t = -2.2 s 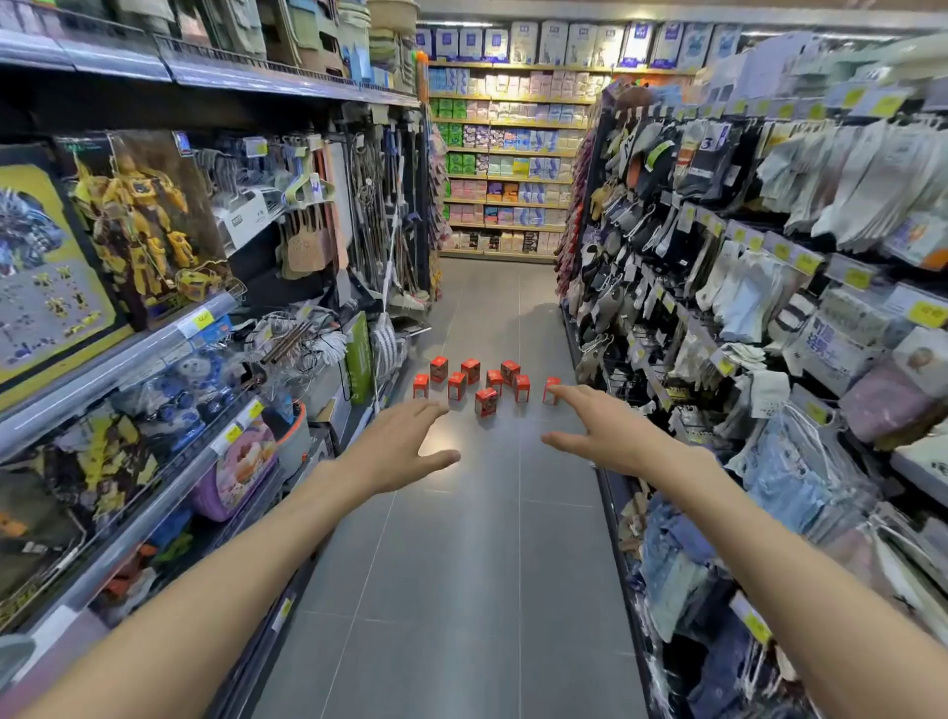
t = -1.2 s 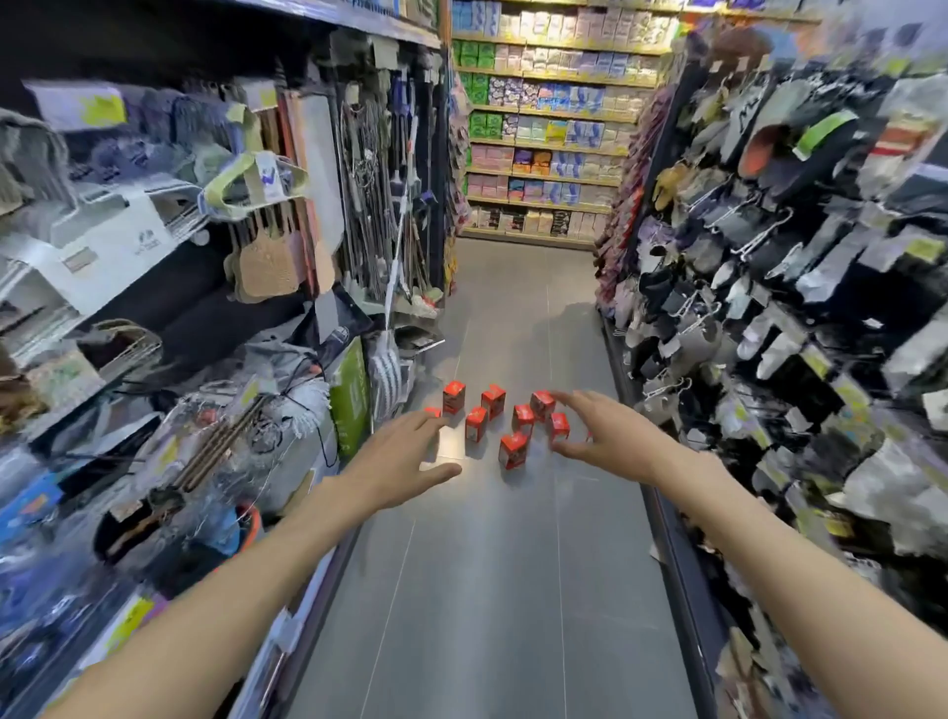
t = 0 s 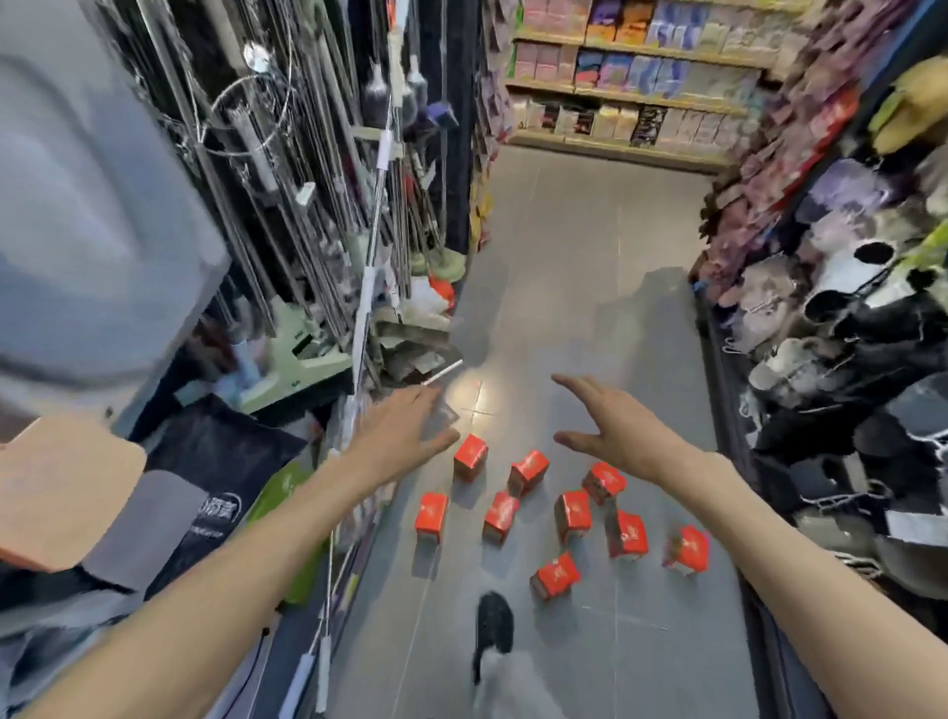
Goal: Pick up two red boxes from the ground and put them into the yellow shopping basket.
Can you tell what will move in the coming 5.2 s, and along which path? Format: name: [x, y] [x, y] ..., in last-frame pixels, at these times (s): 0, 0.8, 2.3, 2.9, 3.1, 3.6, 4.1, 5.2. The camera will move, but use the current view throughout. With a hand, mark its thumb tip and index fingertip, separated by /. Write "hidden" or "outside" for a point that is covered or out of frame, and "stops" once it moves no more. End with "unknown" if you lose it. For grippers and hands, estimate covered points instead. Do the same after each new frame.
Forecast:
red box: [431, 517] [431, 517] [445, 431] [339, 366] [233, 513] hidden hidden hidden
red box: [501, 517] [501, 517] [495, 429] [439, 309] [339, 379] hidden hidden hidden
left hand: [461, 430]/[440, 388] [451, 496]/[417, 478] [453, 439]/[435, 416] [364, 381]/[292, 350] [277, 522]/[153, 519] unknown
right hand: [557, 432]/[558, 372] [487, 474]/[477, 447] [490, 431]/[491, 404] [442, 309]/[422, 267] [346, 398]/[300, 340] unknown

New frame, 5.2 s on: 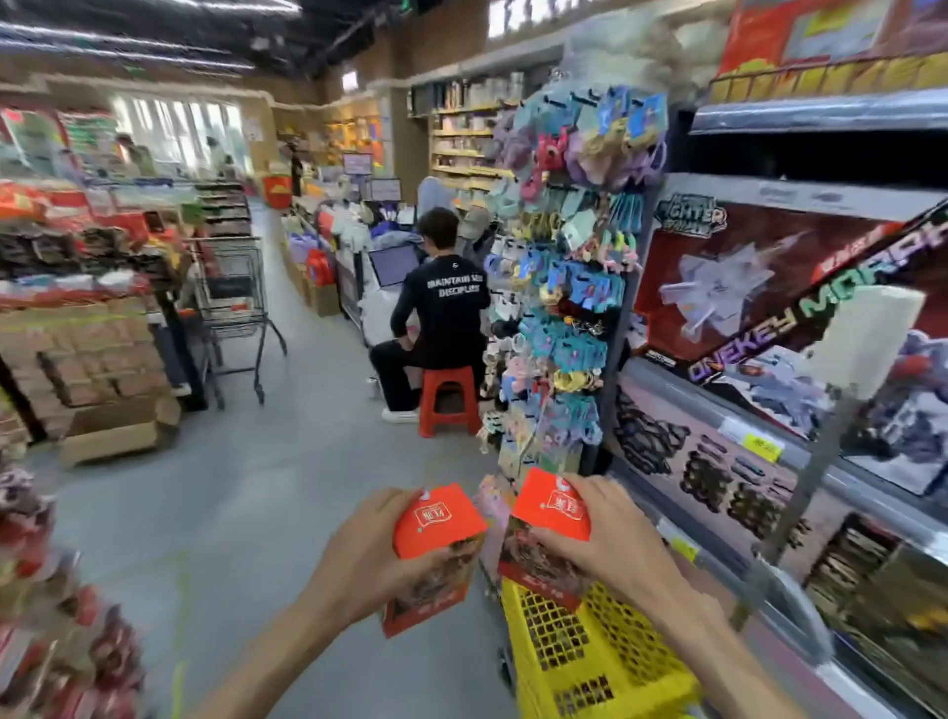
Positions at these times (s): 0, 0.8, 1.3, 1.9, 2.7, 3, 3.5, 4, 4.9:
red box: [436, 551] [585, 460] [583, 545] [578, 576] [575, 572] [579, 547] [565, 476] hidden hidden
red box: [548, 534] [632, 512] [617, 580] [597, 605] [589, 610] [595, 589] hidden hidden hidden
left hand: [452, 551]/[427, 487] [581, 489]/[602, 467] [563, 564]/[591, 557] [549, 588]/[580, 580] [552, 583]/[581, 570] [568, 570]/[592, 561] [627, 580]/[684, 577] outside unknown
right hand: [535, 529]/[559, 474] [612, 498]/[662, 510] [598, 569]/[637, 587] [580, 597]/[610, 612] [573, 610]/[608, 603] [586, 594]/[617, 595] [659, 607]/[721, 631] unknown

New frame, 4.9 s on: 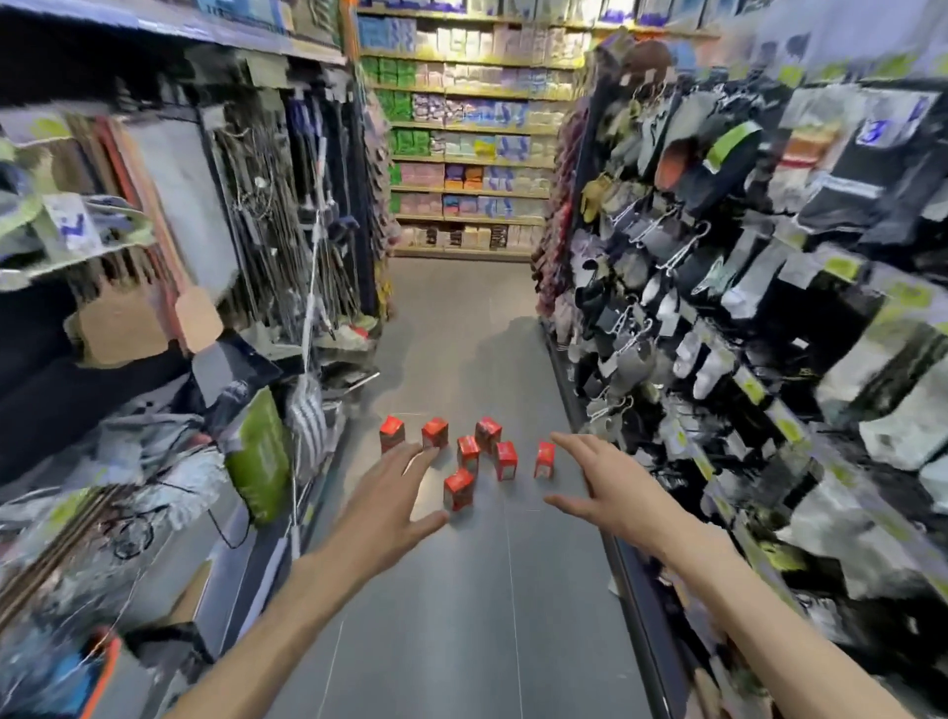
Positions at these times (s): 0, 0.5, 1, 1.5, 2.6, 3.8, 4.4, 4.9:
red box: [459, 489] [459, 489] [459, 489] [459, 489] [440, 469] [319, 355] [197, 684] hidden
red box: [468, 454] [468, 454] [468, 454] [468, 454] [467, 449] [341, 314] [140, 566] hidden
left hand: [448, 513]/[434, 449] [480, 359]/[467, 331] [457, 353]/[443, 338] [461, 430]/[444, 421] [445, 461]/[431, 451] [343, 332]/[304, 333] [244, 557]/[140, 697] unknown
right hand: [547, 497]/[552, 435] [522, 344]/[525, 323] [480, 328]/[479, 314] [462, 378]/[460, 374] [454, 442]/[471, 437] [355, 305]/[326, 297] [185, 520]/[58, 552] unknown

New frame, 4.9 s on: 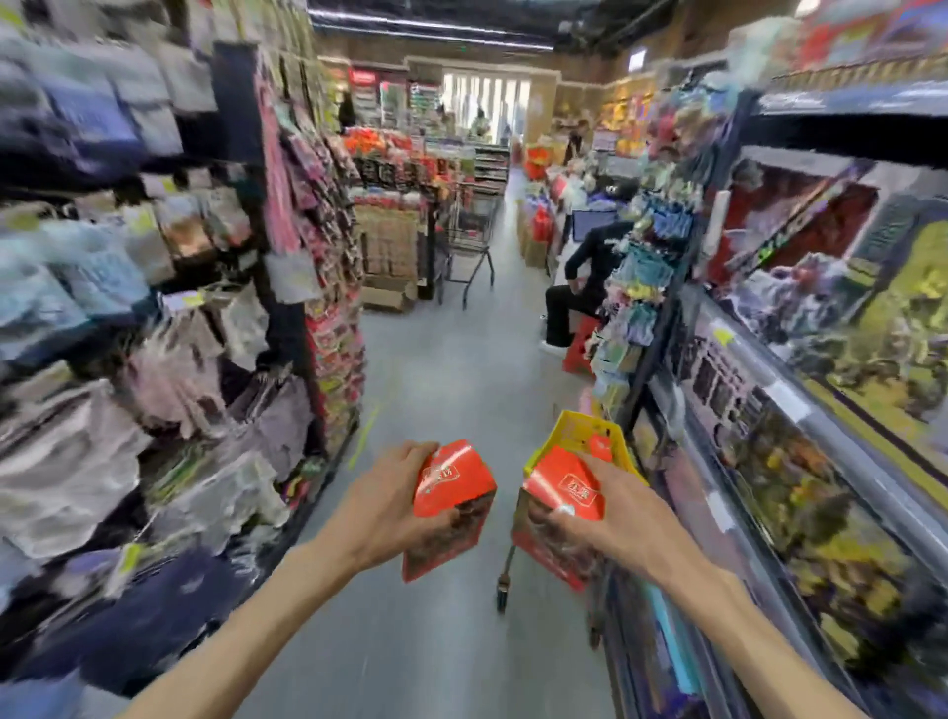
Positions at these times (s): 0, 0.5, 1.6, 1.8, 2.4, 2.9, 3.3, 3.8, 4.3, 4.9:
red box: [449, 504] [425, 328] [601, 328] [600, 365] [587, 419] [587, 419] [586, 420] [581, 428] [574, 441] [579, 368]
red box: [560, 511] [479, 332] [628, 337] [625, 377] [607, 459] [607, 464] [600, 480] [600, 482] [601, 481] [600, 390]
left hand: [459, 513]/[441, 445] [429, 321]/[424, 293] [592, 329]/[615, 335] [583, 364]/[609, 369] [574, 413]/[599, 421] [576, 414]/[600, 420] [575, 415]/[599, 421] [569, 423]/[594, 430] [560, 432]/[586, 439] [590, 388]/[620, 398]
right hand: [544, 513]/[570, 452] [471, 320]/[487, 305] [620, 335]/[654, 353] [610, 375]/[636, 396] [592, 464]/[620, 470] [592, 468]/[621, 475] [584, 486]/[610, 487] [583, 489]/[617, 489] [584, 488]/[618, 489] [596, 410]/[625, 421]

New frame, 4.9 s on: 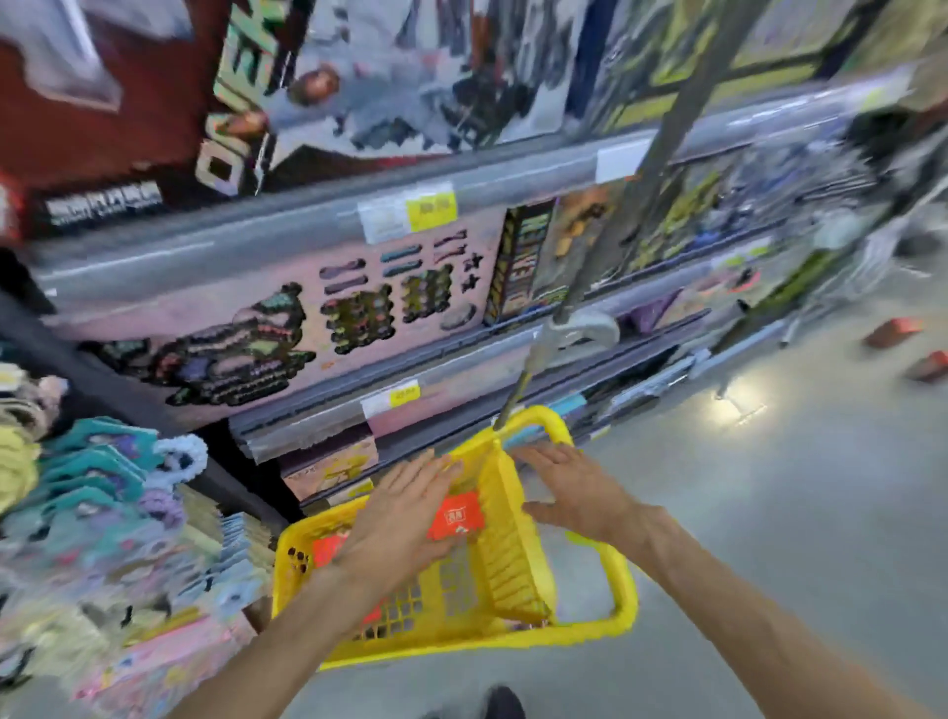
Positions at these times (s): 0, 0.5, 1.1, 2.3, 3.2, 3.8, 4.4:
red box: [892, 334] [892, 334] [892, 334] [892, 334] [892, 334] [906, 331] [916, 332]
left hand: [470, 540]/[460, 466] outside outside outside outside [930, 328]/[917, 316] [943, 327]/[920, 314]
right hand: [520, 506]/[517, 445] outside outside outside outside outside outside

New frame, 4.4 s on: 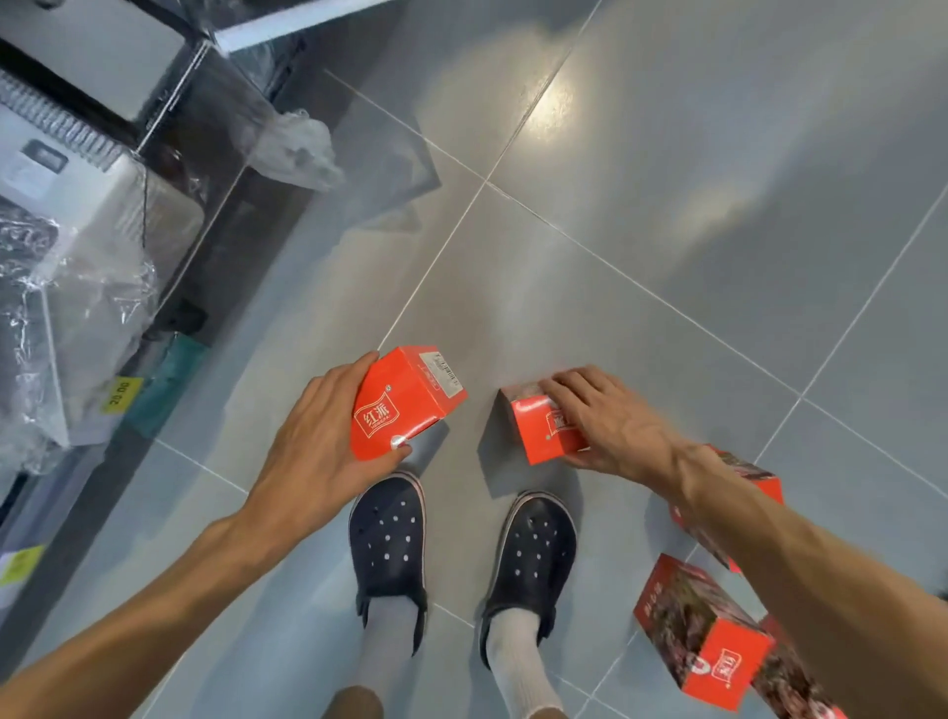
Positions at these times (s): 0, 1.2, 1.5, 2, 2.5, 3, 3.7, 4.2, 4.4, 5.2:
red box: [403, 400] hidden hidden hidden hidden hidden hidden hidden hidden outside

